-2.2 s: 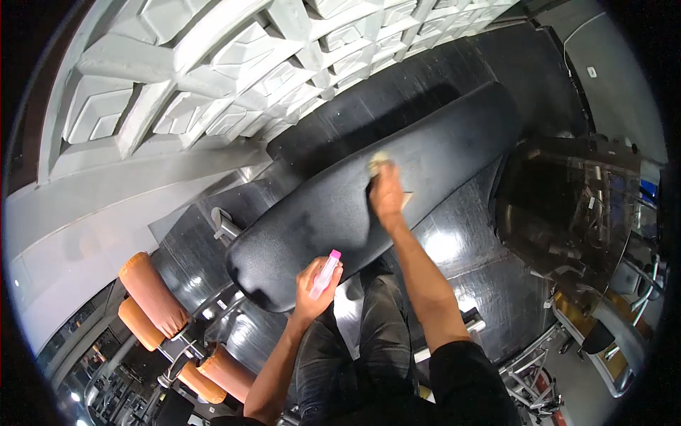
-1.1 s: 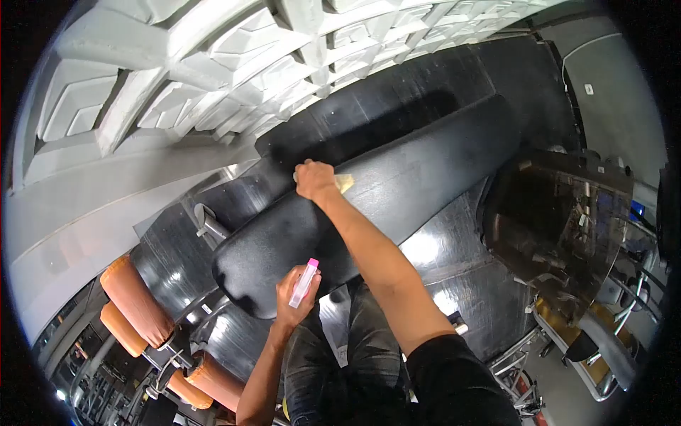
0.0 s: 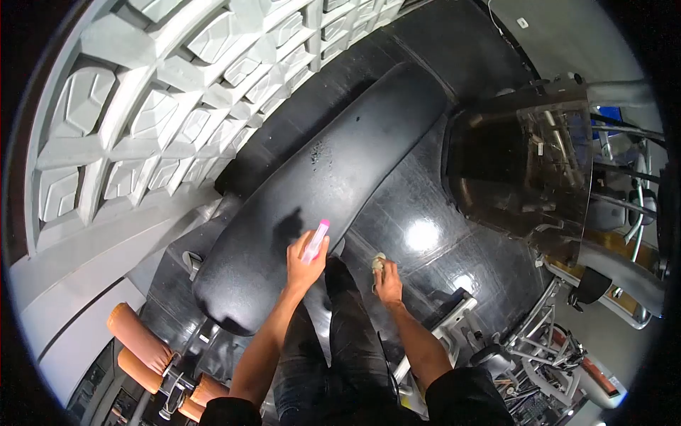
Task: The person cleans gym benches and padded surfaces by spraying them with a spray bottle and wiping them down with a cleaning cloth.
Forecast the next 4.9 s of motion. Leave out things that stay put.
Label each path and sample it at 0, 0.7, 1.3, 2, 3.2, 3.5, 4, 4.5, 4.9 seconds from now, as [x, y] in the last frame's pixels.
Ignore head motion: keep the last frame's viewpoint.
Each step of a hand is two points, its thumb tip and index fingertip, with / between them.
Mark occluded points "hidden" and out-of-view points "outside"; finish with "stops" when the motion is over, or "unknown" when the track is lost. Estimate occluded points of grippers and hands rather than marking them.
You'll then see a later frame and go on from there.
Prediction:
spray bottle with pink nozzle: [315, 242] [348, 232] [300, 250] [302, 250] [296, 256] [293, 256] [296, 249] [290, 236] [288, 227]
beige cleaning cloth: [378, 265] [388, 238] [364, 190] [333, 216] [342, 120] [350, 131] [354, 144] [341, 184] [331, 204]
left hand: [327, 237]/[320, 238] [361, 227]/[356, 225] [312, 243]/[309, 242] [314, 243]/[310, 242] [309, 248]/[306, 247] [306, 247]/[303, 247] [310, 242]/[308, 242] [304, 231]/[303, 230] [303, 218]/[301, 220]
right hand: [376, 270]/[380, 261] [389, 241]/[394, 231] [370, 204]/[367, 194] [343, 230]/[338, 221] [337, 133]/[338, 123] [348, 143]/[341, 134] [356, 155]/[356, 146] [350, 195]/[345, 187] [340, 214]/[336, 207]

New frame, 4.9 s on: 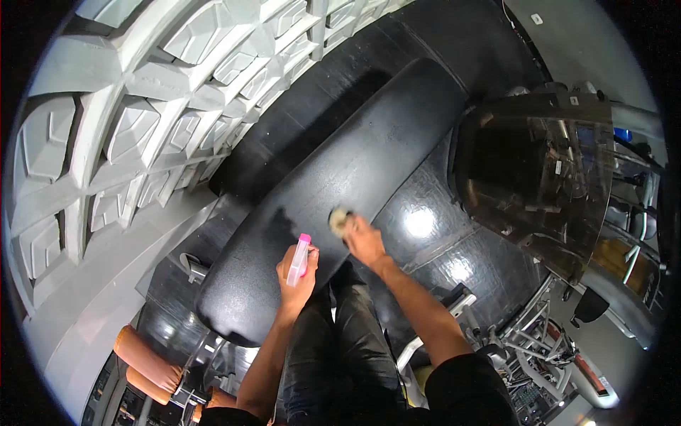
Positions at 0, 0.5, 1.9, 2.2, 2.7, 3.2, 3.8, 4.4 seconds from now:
spray bottle with pink nozzle: [298, 260] [302, 245] [358, 193] [357, 185] [410, 172] [364, 200] [345, 208] [329, 209]
beige cleaning cloth: [339, 220] [329, 215] [415, 144] [426, 201] [434, 195] [367, 155] [349, 122] [362, 108]
left hand: [314, 250]/[312, 251] [318, 237]/[316, 237] [371, 191]/[366, 189] [369, 184]/[361, 185] [419, 170]/[410, 162] [378, 193]/[373, 188] [358, 198]/[353, 195] [342, 201]/[337, 196]
right hand: [349, 231]/[346, 223] [338, 231]/[334, 223] [417, 154]/[419, 143] [425, 202]/[430, 194] [434, 197]/[440, 189] [386, 159]/[378, 154] [366, 130]/[358, 120] [359, 93]/[361, 91]

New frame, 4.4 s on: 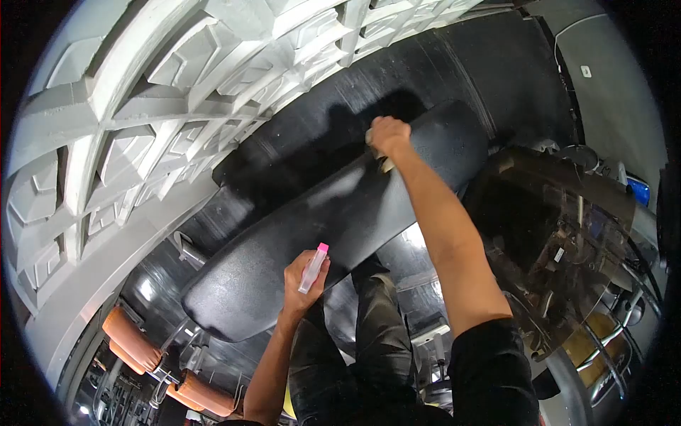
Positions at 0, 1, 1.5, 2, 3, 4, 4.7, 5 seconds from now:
spray bottle with pink nozzle: [313, 268] [337, 275] [347, 280] [351, 281] [356, 281] [409, 247] [409, 221] [397, 223]
beige cleaning cloth: [376, 147] [379, 177] [403, 191] [385, 216] [392, 213] [469, 147] [456, 112] [465, 102]
left hand: [327, 262]/[323, 257] [350, 272]/[347, 265] [359, 277]/[356, 270] [363, 278]/[360, 270] [370, 277]/[365, 273] [421, 244]/[420, 237] [418, 220]/[420, 211] [407, 221]/[409, 213]
right hand: [376, 131]/[380, 127] [394, 190]/[383, 183] [412, 204]/[407, 196] [399, 228]/[392, 219] [392, 232]/[395, 220] [463, 155]/[467, 148] [459, 127]/[460, 116] [469, 109]/[468, 101]

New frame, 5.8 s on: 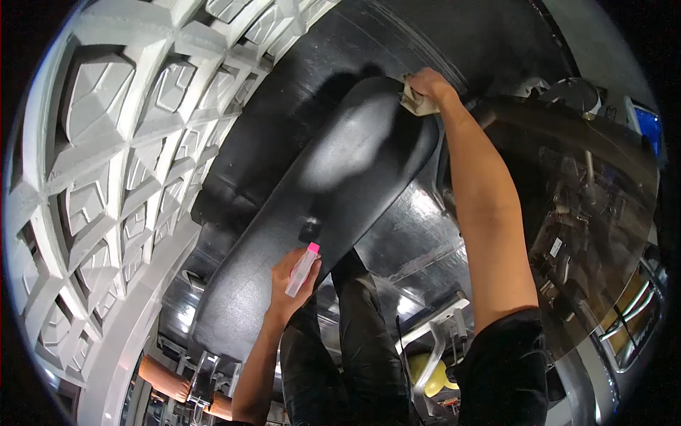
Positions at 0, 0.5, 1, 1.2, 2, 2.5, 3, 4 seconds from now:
spray bottle with pink nozzle: [302, 271] [306, 270] [298, 283] [302, 295] [271, 362] [257, 394] [247, 424] [247, 405]
beige cleaning cloth: [417, 100] [429, 158] [408, 128] [383, 167] [360, 166] [266, 327] [295, 380] [269, 395]
left hand: [318, 263]/[315, 256] [322, 265]/[321, 256] [317, 276]/[314, 272] [319, 286]/[315, 281] [284, 353]/[280, 348] [264, 389]/[262, 388] [251, 424]/[249, 422] [245, 404]/[244, 402]
right hand: [414, 86]/[420, 84] [431, 147]/[425, 152] [403, 138]/[413, 127] [393, 180]/[393, 169] [359, 178]/[361, 165] [267, 329]/[264, 319] [294, 380]/[287, 369] [256, 395]/[256, 384]

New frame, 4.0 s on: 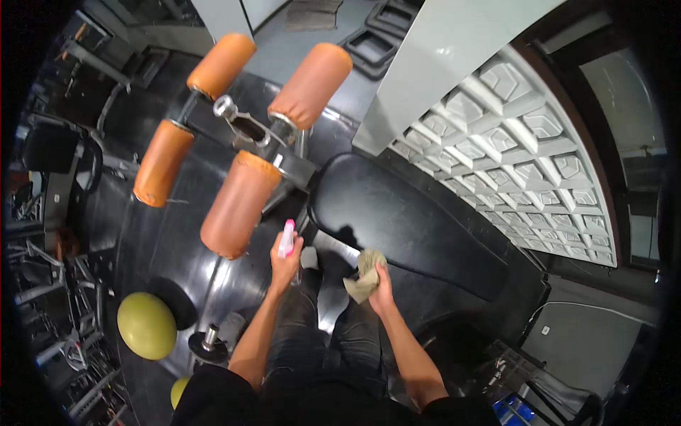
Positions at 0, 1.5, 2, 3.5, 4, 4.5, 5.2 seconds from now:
spray bottle with pink nozzle: [287, 240] [292, 229] [285, 235] [282, 247] [268, 282] [188, 318] [107, 243]
beige cleaning cloth: [365, 276] [287, 174] [279, 184] [294, 177] [309, 215] [271, 271] [170, 228]
left hand: [301, 238]/[296, 235] [300, 221]/[298, 222] [294, 226]/[292, 225] [291, 237]/[289, 236] [277, 272]/[275, 270] [194, 308]/[195, 306] [113, 235]/[115, 235]
right hand: [379, 263]/[372, 256] [297, 176]/[288, 173] [282, 180]/[276, 179] [302, 182]/[297, 176] [309, 198]/[303, 194] [273, 251]/[265, 249] [174, 210]/[173, 207]

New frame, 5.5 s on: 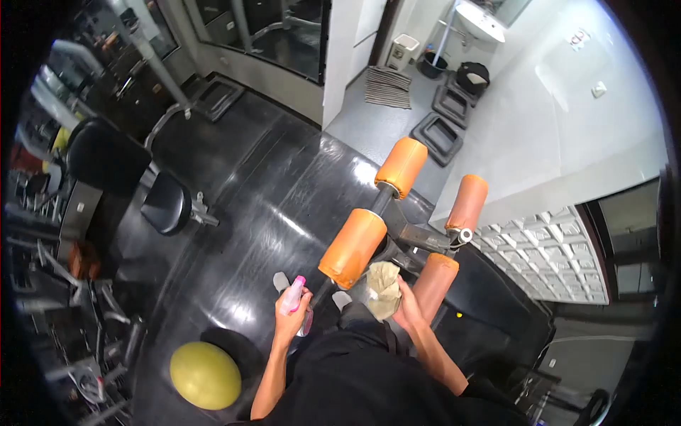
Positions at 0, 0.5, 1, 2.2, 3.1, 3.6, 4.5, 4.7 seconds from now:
spray bottle with pink nozzle: [294, 296] [269, 226] [349, 183] [452, 132] [458, 151] [472, 155] [467, 171] [463, 169]
beige cleaning cloth: [383, 289] [352, 293] [370, 240] [401, 190] [474, 204] [477, 214] [470, 225] [478, 192]
left hand: [309, 293]/[307, 292] [279, 243]/[281, 236] [349, 206]/[362, 194] [453, 139]/[451, 139] [458, 158]/[456, 156] [473, 164]/[470, 163] [478, 182]/[477, 186] [475, 179]/[472, 183]
right hand: [397, 278]/[383, 271] [371, 296]/[359, 278] [383, 255]/[383, 235] [400, 206]/[414, 197] [469, 195]/[474, 206] [470, 206]/[478, 215] [466, 218]/[471, 228] [471, 186]/[478, 193]

